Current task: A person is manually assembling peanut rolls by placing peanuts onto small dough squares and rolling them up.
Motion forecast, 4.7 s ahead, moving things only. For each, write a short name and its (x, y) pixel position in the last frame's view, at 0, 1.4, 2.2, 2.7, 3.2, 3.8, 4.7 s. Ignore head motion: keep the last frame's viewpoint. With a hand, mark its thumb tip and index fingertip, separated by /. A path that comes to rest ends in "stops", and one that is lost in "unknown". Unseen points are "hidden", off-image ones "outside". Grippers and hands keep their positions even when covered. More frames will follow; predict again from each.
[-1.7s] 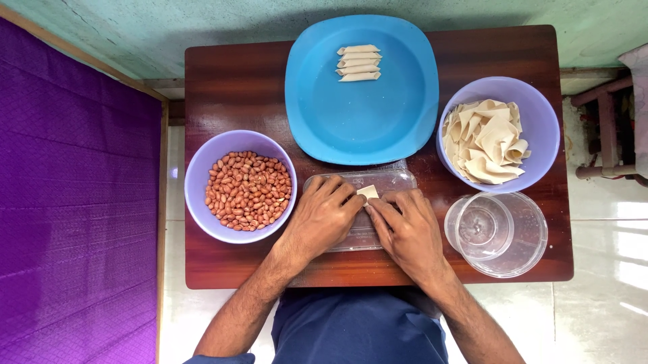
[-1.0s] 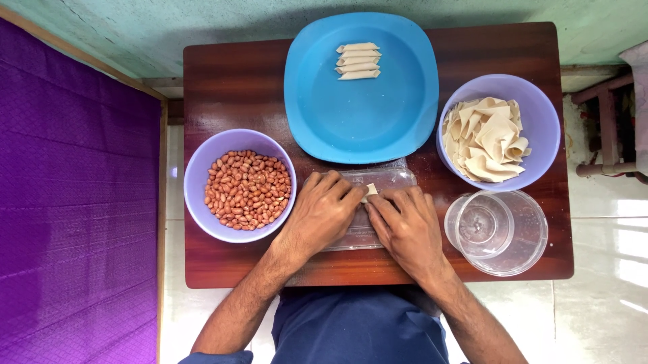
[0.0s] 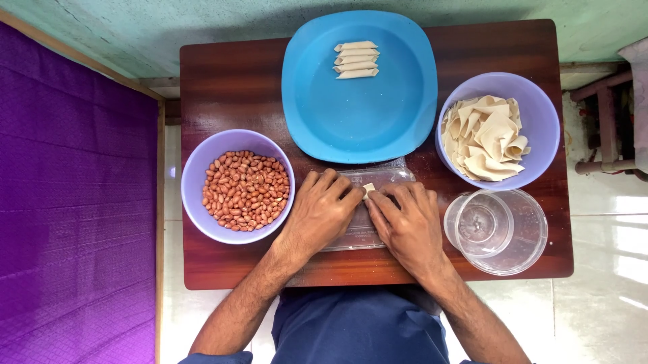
small cream dough roll: (367, 191) (365, 188) (378, 193) (379, 214) (383, 229) (390, 259) (391, 271)
left hand: (353, 197)/(355, 197) (357, 190)/(354, 189) (371, 223)/(364, 204) (380, 235)/(383, 211) (386, 246)/(386, 220) (387, 269)/(371, 237) (391, 286)/(395, 261)
right hand: (371, 198)/(371, 197) (371, 193)/(374, 190) (379, 197)/(390, 189) (381, 223)/(393, 212) (399, 241)/(408, 241) (392, 278)/(417, 257) (398, 292)/(405, 281)

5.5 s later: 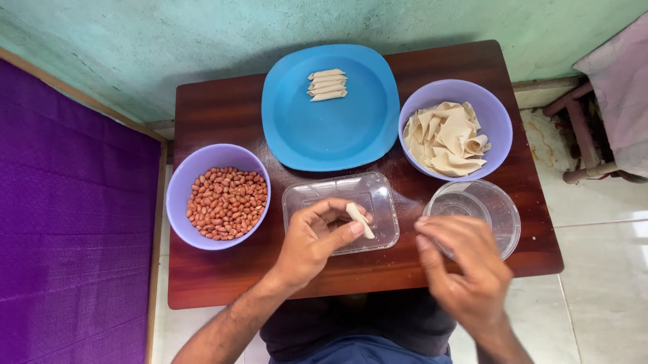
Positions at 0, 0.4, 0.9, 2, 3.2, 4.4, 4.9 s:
small cream dough roll: (359, 220) (374, 196) (372, 191) (348, 186) stops
left hand: (358, 233)/(360, 217) (370, 206)/(368, 181) (369, 201)/(363, 181) (343, 199)/(341, 172) (345, 203)/(329, 187) (344, 198)/(326, 189) (345, 199)/(325, 190)
right hand: (419, 242)/(421, 231) (456, 237)/(459, 215) (433, 263)/(460, 219) (415, 240)/(432, 222) (369, 202)/(373, 195) (369, 195)/(361, 179) (365, 199)/(356, 183)

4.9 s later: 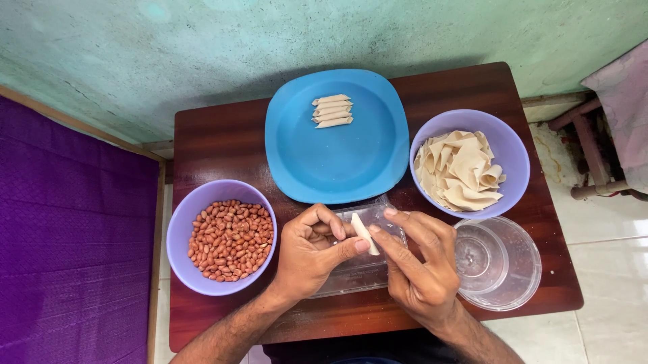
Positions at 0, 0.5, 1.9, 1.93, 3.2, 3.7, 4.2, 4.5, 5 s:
small cream dough roll: (363, 234) (360, 230) (358, 230) (358, 230) (357, 234) (356, 233) (352, 227) (350, 223) (352, 230)
left hand: (360, 249)/(337, 239) (359, 244)/(336, 238) (355, 247)/(349, 205) (355, 246)/(347, 203) (356, 246)/(355, 230) (354, 244)/(353, 217) (345, 236)/(346, 215) (344, 230)/(348, 214) (347, 237)/(347, 222)
right hand: (381, 245)/(372, 231) (378, 245)/(370, 231) (378, 242)/(373, 225) (380, 242)/(374, 225) (369, 247)/(390, 225) (392, 249)/(405, 249) (374, 251)/(392, 244) (369, 250)/(379, 246) (364, 251)/(371, 250)

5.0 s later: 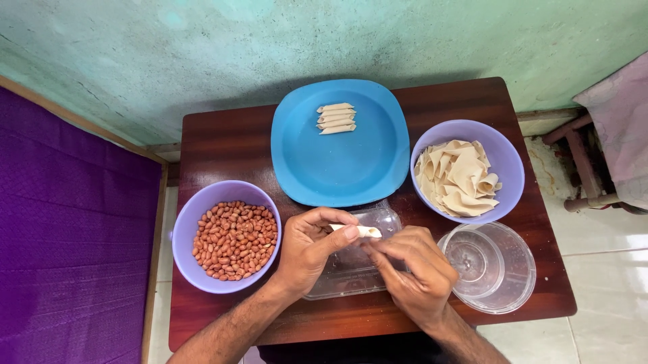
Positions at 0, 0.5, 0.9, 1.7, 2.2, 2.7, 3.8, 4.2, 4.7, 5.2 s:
left hand: (351, 236)/(352, 223) (355, 242)/(350, 224) (358, 248)/(349, 213) (359, 253)/(350, 204) (352, 248)/(353, 225) (350, 245)/(350, 222) (326, 227)/(329, 222) (335, 232)/(336, 225) (342, 234)/(341, 225) (325, 219)/(333, 205)
right hand: (367, 251)/(375, 250) (364, 250)/(370, 247) (368, 245)/(377, 232) (364, 244)/(366, 231) (358, 242)/(366, 215) (356, 237)/(367, 210) (353, 249)/(347, 232) (353, 250)/(349, 234) (353, 247)/(350, 230) (354, 245)/(349, 231)

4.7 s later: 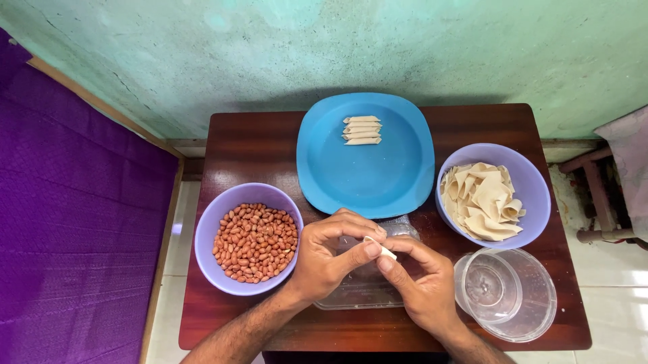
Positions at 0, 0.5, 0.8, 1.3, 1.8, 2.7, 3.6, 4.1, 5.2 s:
left hand: (376, 253)/(376, 243) (360, 236)/(368, 222) (384, 258)/(384, 243) (365, 238)/(370, 238) (384, 256)/(387, 241) (378, 246)/(377, 239) (375, 240)/(385, 235) (383, 261)/(385, 242) (378, 253)/(380, 238)
right hand: (381, 265)/(378, 248) (382, 263)/(377, 248) (382, 264)/(378, 245) (383, 263)/(378, 250) (389, 260)/(380, 248) (402, 251)/(378, 262) (384, 264)/(394, 243) (396, 266)/(396, 246) (397, 257)/(388, 250)

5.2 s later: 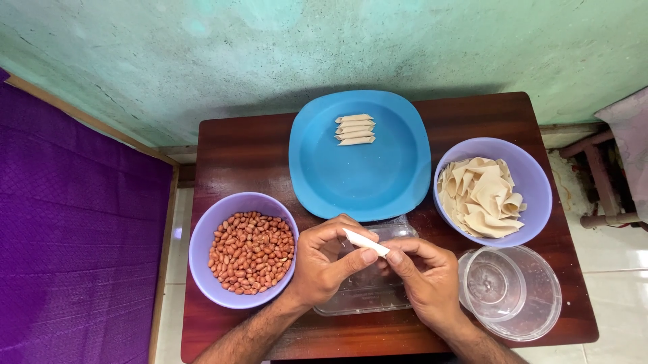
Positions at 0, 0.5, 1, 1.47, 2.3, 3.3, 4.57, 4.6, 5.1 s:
small cream dough roll: (366, 242) (365, 239) (366, 230) (380, 243) (368, 231) (393, 192) (342, 139) stops
left hand: (370, 257)/(371, 241) (368, 253)/(369, 237) (364, 246)/(354, 209) (374, 258)/(372, 236) (372, 242)/(369, 225) (400, 259)/(398, 247) (318, 142)/(314, 139) stops
right hand: (390, 259)/(382, 251) (389, 258)/(380, 247) (373, 265)/(367, 265) (393, 263)/(395, 227) (381, 246)/(383, 228) (404, 196)/(407, 189) (361, 138)/(361, 132) stops

